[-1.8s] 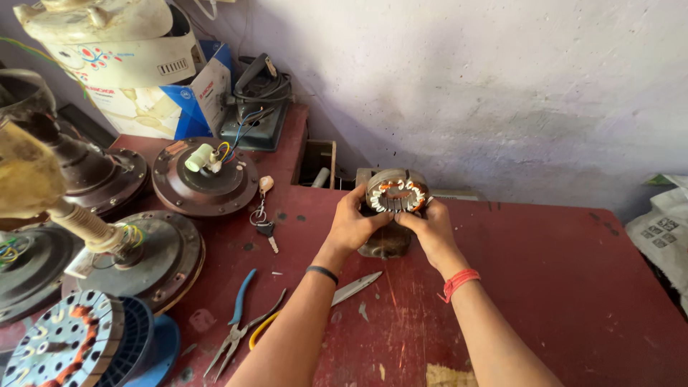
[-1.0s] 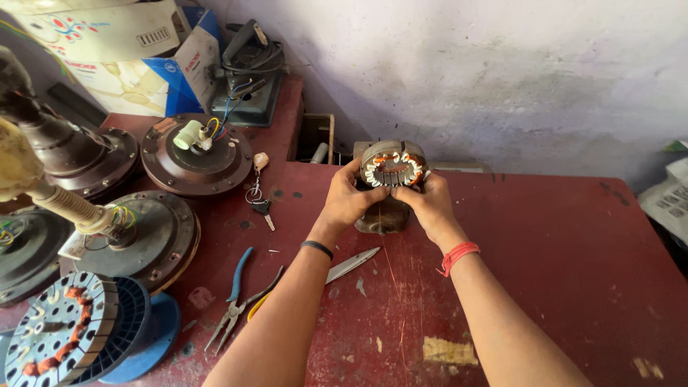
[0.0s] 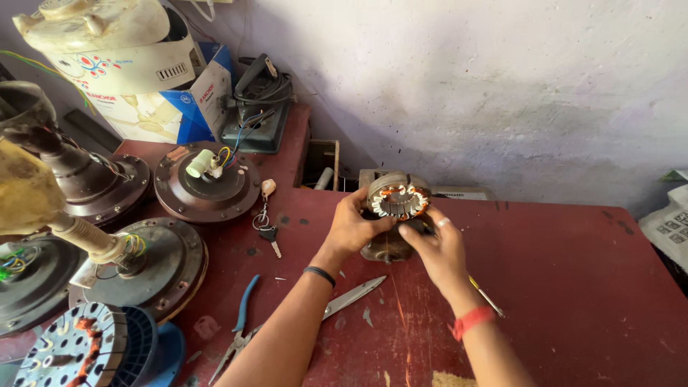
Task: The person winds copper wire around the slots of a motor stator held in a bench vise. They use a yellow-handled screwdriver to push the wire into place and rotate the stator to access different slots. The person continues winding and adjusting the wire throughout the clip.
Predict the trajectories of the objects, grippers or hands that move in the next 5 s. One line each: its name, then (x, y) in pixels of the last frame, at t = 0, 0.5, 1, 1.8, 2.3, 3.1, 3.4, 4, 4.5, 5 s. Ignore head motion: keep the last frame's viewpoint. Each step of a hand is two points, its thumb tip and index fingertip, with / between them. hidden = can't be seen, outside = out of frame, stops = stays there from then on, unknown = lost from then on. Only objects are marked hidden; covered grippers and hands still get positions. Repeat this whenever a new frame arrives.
thin copper wire: (393, 285) (392, 268) (433, 254) (414, 229) (408, 217) (396, 205) (408, 243) (395, 230) (392, 223) (397, 220)
right hand: (403, 229)/(411, 207) (402, 376)/(389, 333) (470, 286)/(468, 270) (417, 236)/(421, 225) (409, 218)/(413, 210) (393, 234)/(396, 201) (430, 245)/(426, 228) (393, 236)/(395, 231) (391, 230)/(392, 228) (398, 222)/(395, 225)

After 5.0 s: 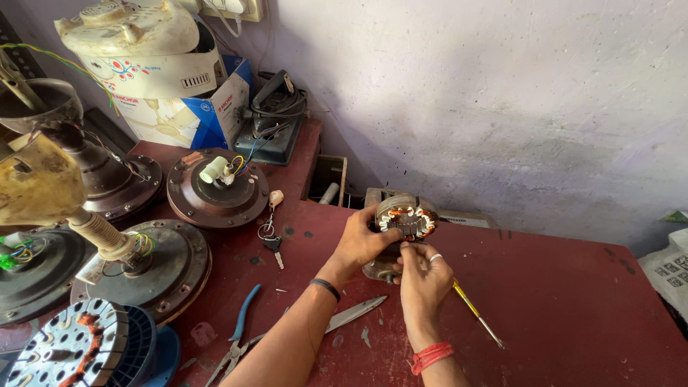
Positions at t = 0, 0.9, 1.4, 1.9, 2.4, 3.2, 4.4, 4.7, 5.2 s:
thin copper wire: (404, 242) (393, 246) (394, 241) (393, 250) (392, 259) (396, 283) stops
yellow-handled screwdriver: (461, 293) (461, 293) (461, 293) (461, 293) (461, 293) (461, 293) (466, 239) (467, 231) (494, 237)
left hand: (397, 233)/(394, 215) (391, 232)/(393, 220) (368, 218)/(391, 211) (388, 238)/(392, 213) (405, 246)/(397, 221) (406, 247)/(400, 228) (399, 246)/(395, 230) stops
right hand: (405, 244)/(402, 247) (392, 251)/(392, 247) (396, 246)/(394, 240) (395, 255)/(395, 251) (392, 265)/(391, 260) (436, 297)/(444, 285) (440, 240)/(447, 238) (434, 235)/(444, 233) (454, 239)/(465, 235)

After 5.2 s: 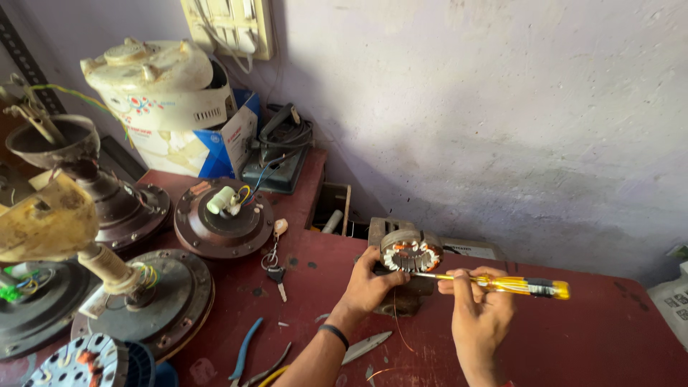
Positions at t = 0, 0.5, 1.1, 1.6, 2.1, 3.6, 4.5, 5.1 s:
thin copper wire: (398, 322) (398, 322) (399, 342) (391, 330) (433, 287) (414, 276) stops
yellow-handled screwdriver: (495, 283) (483, 312) (459, 348) (459, 371) stops
left hand: (405, 280)/(400, 266) (402, 281)/(398, 254) outside (362, 356)/outside (376, 296)/(392, 318) (405, 276)/(399, 299) (400, 274)/(402, 291) (406, 273)/(406, 287)
right hand: (458, 274)/(469, 270) (471, 324)/(475, 327) (440, 334)/(449, 311) (400, 344)/(402, 305) (443, 321)/(434, 306) (419, 290)/(419, 274) (419, 288)/(421, 277) (424, 294)/(429, 280)

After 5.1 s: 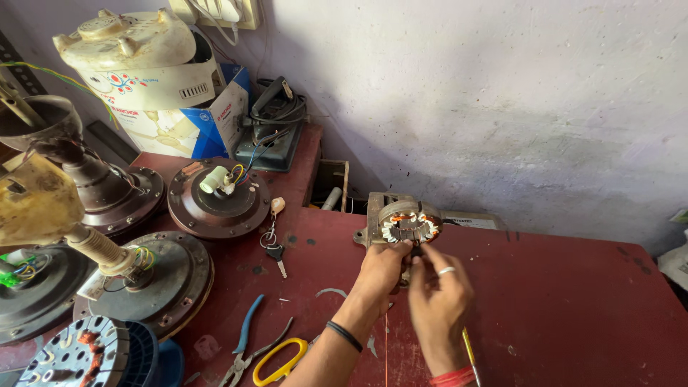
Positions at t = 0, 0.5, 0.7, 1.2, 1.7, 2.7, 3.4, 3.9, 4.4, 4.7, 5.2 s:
thin copper wire: (415, 245) (418, 255) (415, 254) (397, 247) (397, 256) (393, 244) (407, 250) (409, 247) (407, 252) (404, 254) (397, 255)
left hand: (405, 241)/(405, 254) (403, 241)/(402, 257) (403, 238)/(402, 254) (393, 248)/(402, 260) (388, 268)/(396, 267) (386, 240)/(398, 254) (401, 247)/(411, 262) (402, 243)/(403, 258) (408, 248)/(411, 262) (403, 254)/(407, 269) (396, 262)/(401, 276)
right hand: (423, 260)/(428, 246) (447, 176)/(419, 215) (434, 184)/(412, 213) (433, 243)/(410, 223) (419, 252)/(406, 223) (417, 248)/(405, 218) (421, 251)/(415, 227) (418, 250)/(411, 227) (412, 251)/(405, 222) stops

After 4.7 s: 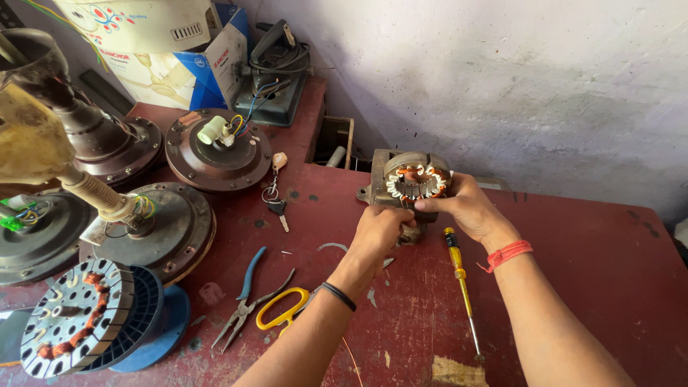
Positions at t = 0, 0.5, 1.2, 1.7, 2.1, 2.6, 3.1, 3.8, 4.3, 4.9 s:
thin copper wire: (409, 211) (401, 212) (403, 209) (399, 213) (396, 216) (401, 216) (394, 220) (415, 206) (415, 204) (412, 210)
left hand: (407, 210)/(410, 226) (399, 218)/(403, 233) (400, 213)/(407, 232) (395, 221)/(396, 233) (391, 225)/(393, 243) (396, 228)/(394, 241) (386, 234)/(384, 246) (412, 201)/(398, 165) (412, 203)/(409, 179) (409, 206)/(410, 188)
right hand: (419, 207)/(413, 180) (418, 207)/(410, 179) (422, 208)/(411, 184) (419, 216)/(415, 192) (413, 213)/(413, 194) (415, 207)/(411, 181) (417, 208)/(412, 184) (419, 206)/(413, 189) (421, 204)/(421, 189) (416, 207)/(415, 197)

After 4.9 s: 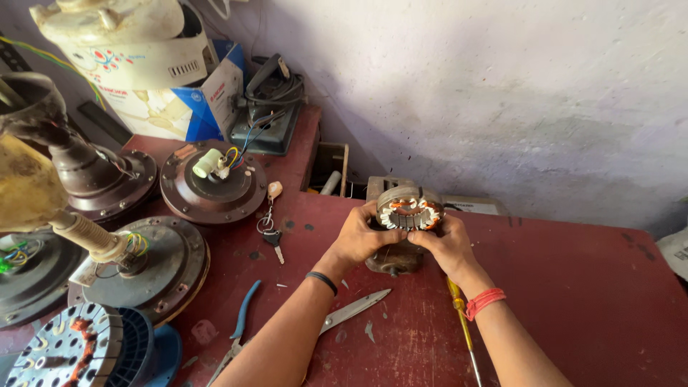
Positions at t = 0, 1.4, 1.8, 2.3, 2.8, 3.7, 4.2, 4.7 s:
thin copper wire: (409, 239) (425, 269) (480, 301) (408, 240) (418, 246) (426, 231) (447, 247) (416, 236)
right hand: (412, 235)/(411, 225) (459, 309)/(450, 308) (577, 327)/(552, 319) (408, 265)/(405, 241) (427, 255)/(427, 244) (433, 237)/(436, 226) (479, 263)/(484, 254) (418, 244)/(424, 233)

